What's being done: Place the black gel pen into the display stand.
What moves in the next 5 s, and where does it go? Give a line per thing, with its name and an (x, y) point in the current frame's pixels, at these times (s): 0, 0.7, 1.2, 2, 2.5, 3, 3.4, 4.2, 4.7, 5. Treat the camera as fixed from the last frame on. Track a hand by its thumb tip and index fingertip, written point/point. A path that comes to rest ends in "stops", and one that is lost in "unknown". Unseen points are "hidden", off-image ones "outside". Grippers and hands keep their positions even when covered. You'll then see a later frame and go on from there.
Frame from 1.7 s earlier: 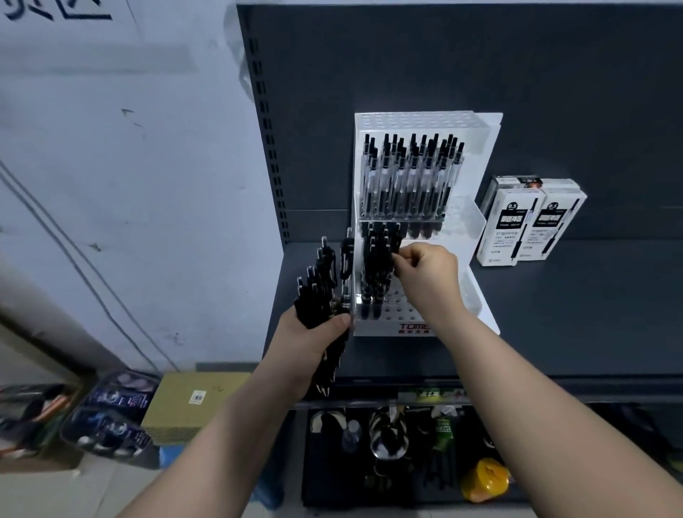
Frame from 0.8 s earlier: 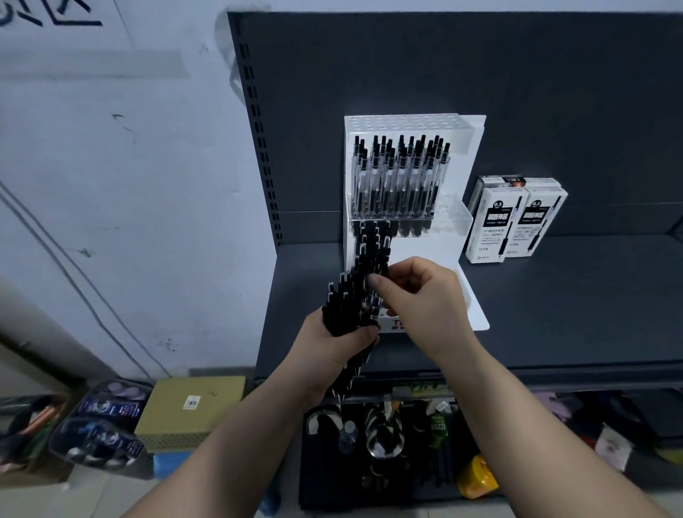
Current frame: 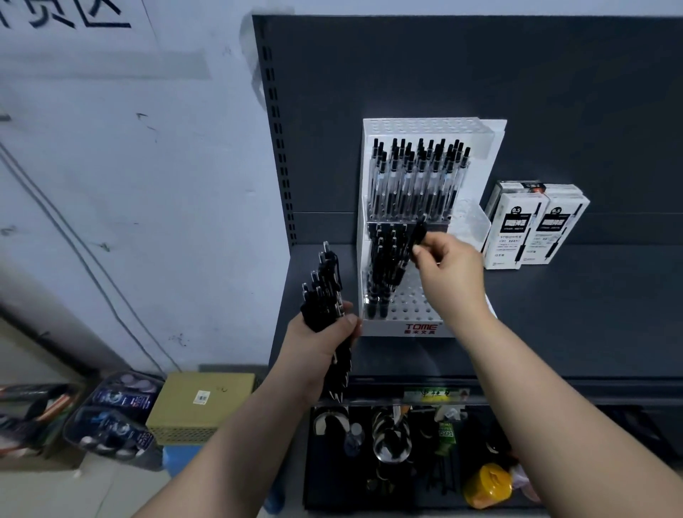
bunch of black gel pens: (329, 315) (356, 327) (334, 325) (352, 330) (337, 325) (344, 331) (364, 342) (341, 334) (356, 335) (370, 334)
black gel pen: hidden (376, 290) (421, 243) hidden hidden hidden hidden hidden hidden hidden
black gel pen: hidden hidden hidden (385, 305) (431, 248) (404, 281) hidden hidden hidden hidden
black gel pen: hidden hidden hidden hidden hidden hidden (394, 311) (417, 249) hidden hidden
left hand: (353, 318)/(352, 309) (383, 334)/(385, 332) (357, 322)/(363, 321) (378, 331)/(381, 321) (359, 320)/(359, 316) (367, 324)/(365, 322) (396, 337)/(391, 330) (362, 317)/(360, 313) (385, 327)/(382, 323) (398, 325)/(404, 322)
right hand: (419, 246)/(411, 250) (371, 290)/(371, 293) (427, 229)/(425, 229) (386, 288)/(384, 297) (441, 228)/(438, 212) (408, 270)/(406, 275) (393, 299)/(398, 300) (420, 239)/(419, 245) (402, 274)/(406, 271) (413, 280)/(408, 290)

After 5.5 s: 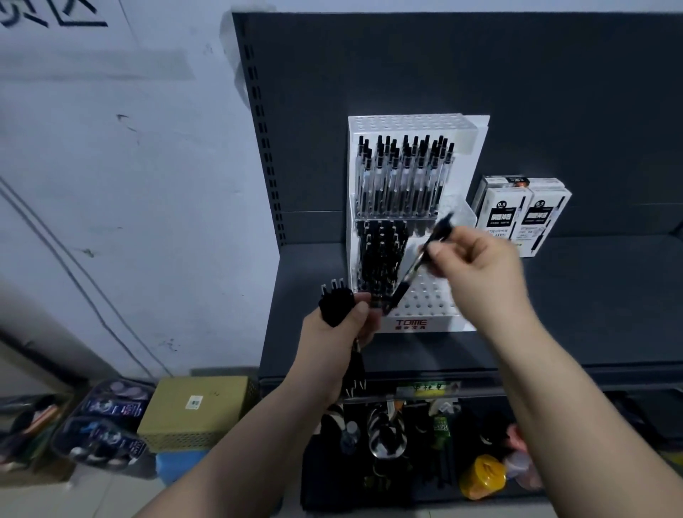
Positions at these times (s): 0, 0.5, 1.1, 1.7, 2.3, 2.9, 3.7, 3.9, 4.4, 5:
bunch of black gel pens: (341, 326) (341, 330) (362, 339) (338, 331) (355, 341) hidden hidden hidden hidden hidden
black gel pen: (417, 264) (404, 258) hidden hidden hidden hidden hidden hidden hidden hidden
black gel pen: hidden hidden (378, 317) (427, 240) hidden hidden hidden hidden hidden hidden
black gel pen: hidden hidden hidden hidden (365, 332) (434, 260) hidden hidden hidden hidden
black gel pen: hidden hidden hidden hidden hidden (335, 321) (367, 329) (397, 316) (422, 239) hidden
left hand: (363, 306)/(370, 298) (354, 318)/(365, 302) (395, 329)/(403, 330) (357, 309)/(370, 315) (379, 336)/(395, 329) (358, 308)/(367, 314) (383, 324)/(391, 332) (407, 332)/(405, 336) (357, 308)/(354, 292) (394, 334)/(386, 306)
right hand: (426, 245)/(422, 246) (408, 250)/(407, 257) (376, 301)/(384, 307) (433, 221)/(444, 217) (387, 290)/(388, 286) (441, 241)/(454, 240) (375, 312)/(378, 308) (398, 298)/(400, 302) (427, 222)/(425, 223) (455, 291)/(466, 256)

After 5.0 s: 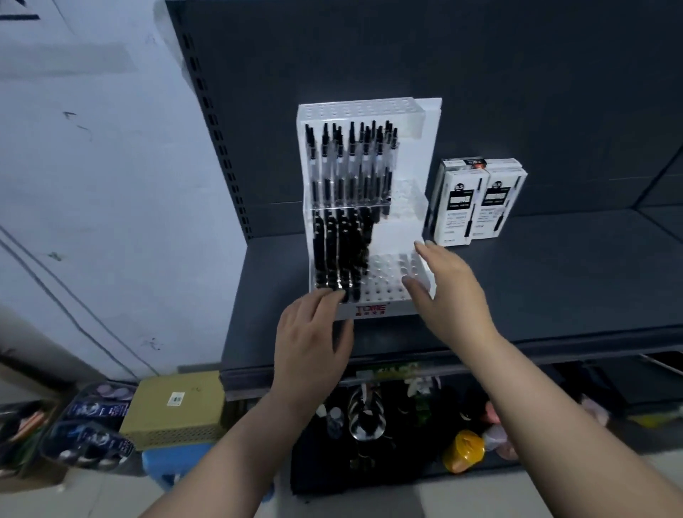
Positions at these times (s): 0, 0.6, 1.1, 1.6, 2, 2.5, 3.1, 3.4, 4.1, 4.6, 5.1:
left hand: (346, 321)/(340, 294) outside outside outside outside outside outside outside outside outside outside
right hand: (406, 275)/(418, 240) outside outside outside outside outside outside outside outside outside outside

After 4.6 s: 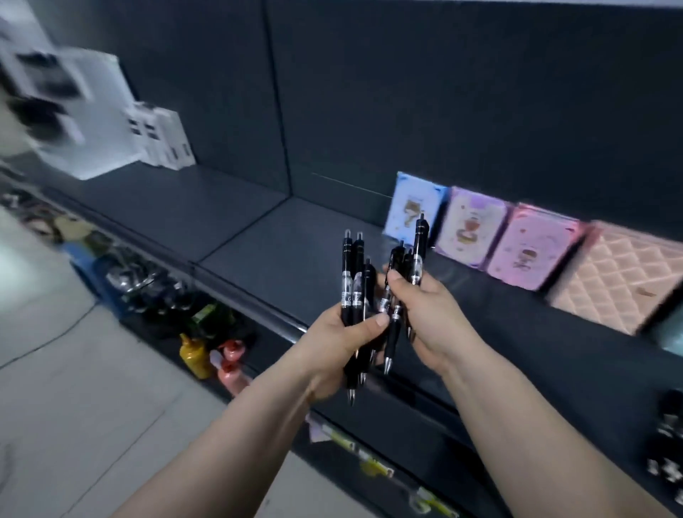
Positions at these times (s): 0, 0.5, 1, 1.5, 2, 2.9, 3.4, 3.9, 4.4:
bunch of black gel pens: (356, 310) (66, 284) outside outside outside outside (0, 141) stops
black gel pen: (417, 267) (106, 241) outside outside (9, 99) (23, 114) hidden hidden hidden
black gel pen: hidden hidden hidden hidden hidden hidden outside (26, 118) hidden
left hand: (388, 318)/(391, 315) (85, 290)/(93, 287) outside/(3, 219) outside outside outside outside outside outside
right hand: (388, 273)/(377, 268) (73, 240)/(72, 240) outside outside (17, 95)/(6, 92) (20, 109)/(29, 111) outside (30, 113)/(24, 116) outside

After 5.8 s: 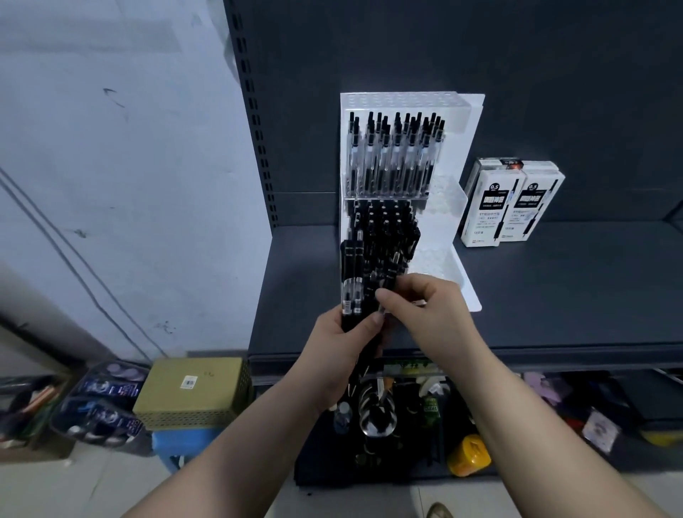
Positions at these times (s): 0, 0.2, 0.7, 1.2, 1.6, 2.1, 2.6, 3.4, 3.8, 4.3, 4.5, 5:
bunch of black gel pens: (355, 302) (362, 302) (359, 302) (348, 295) (338, 291) (349, 291) (382, 288) (360, 281) (393, 297) hidden hidden hidden
black gel pen: (382, 299) (394, 296) (396, 292) (438, 231) (458, 200) (415, 240) hidden hidden hidden hidden hidden hidden
black gel pen: hidden hidden hidden hidden hidden hidden (411, 294) (418, 237) hidden hidden hidden hidden
black gel pen: hidden hidden hidden hidden hidden hidden hidden hidden (411, 286) (453, 215) (428, 233) hidden
black gel pen: hidden hidden hidden hidden hidden hidden hidden hidden hidden (354, 287) (353, 287) (376, 292)
left hand: (381, 314)/(386, 314) (384, 318)/(389, 319) (385, 315)/(388, 314) (355, 304)/(366, 320) (350, 302)/(356, 309) (363, 302)/(372, 306) (398, 299)/(409, 297) (369, 298)/(383, 298) (404, 310)/(404, 327) (363, 298)/(376, 295) (361, 301)/(372, 299) (384, 304)/(389, 321)
right hand: (381, 290)/(385, 302) (395, 284)/(390, 295) (399, 279)/(391, 274) (444, 216)/(452, 223) (467, 181)/(473, 190) (419, 229)/(418, 231) (412, 279)/(413, 276) (427, 225)/(424, 221) (407, 276)/(407, 285) (459, 201)/(461, 205) (433, 218)/(432, 225) (413, 258)/(415, 254)

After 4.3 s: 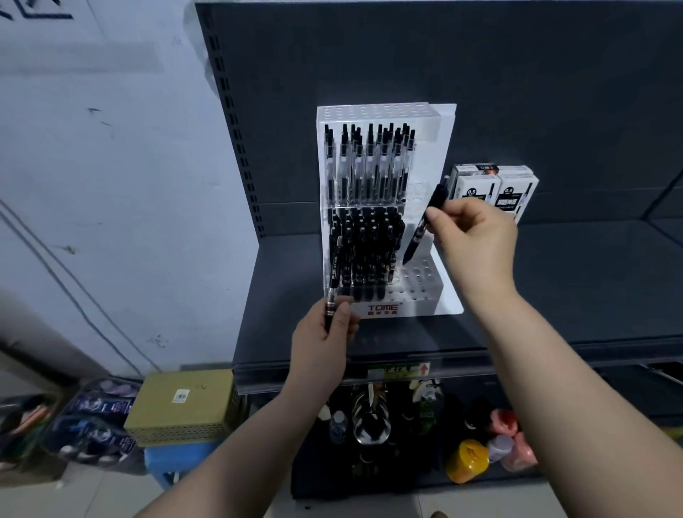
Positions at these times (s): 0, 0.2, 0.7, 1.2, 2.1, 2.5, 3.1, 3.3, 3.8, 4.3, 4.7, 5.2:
black gel pen: (425, 221) (404, 239) hidden hidden hidden hidden hidden hidden hidden hidden hidden hidden
black gel pen: (333, 294) (332, 293) (354, 297) (423, 233) (400, 267) hidden hidden hidden hidden hidden hidden hidden
left hand: (342, 304)/(354, 300) (340, 307)/(351, 305) (361, 309)/(367, 326) (336, 290)/(322, 268) (338, 303)/(324, 274) (446, 296)/(417, 250) outside outside outside outside outside outside
right hand: (430, 207)/(431, 211) (407, 224)/(407, 231) (388, 263)/(390, 260) (431, 221)/(430, 218) (404, 259)/(409, 271) (489, 277)/(491, 236) outside outside outside outside outside outside

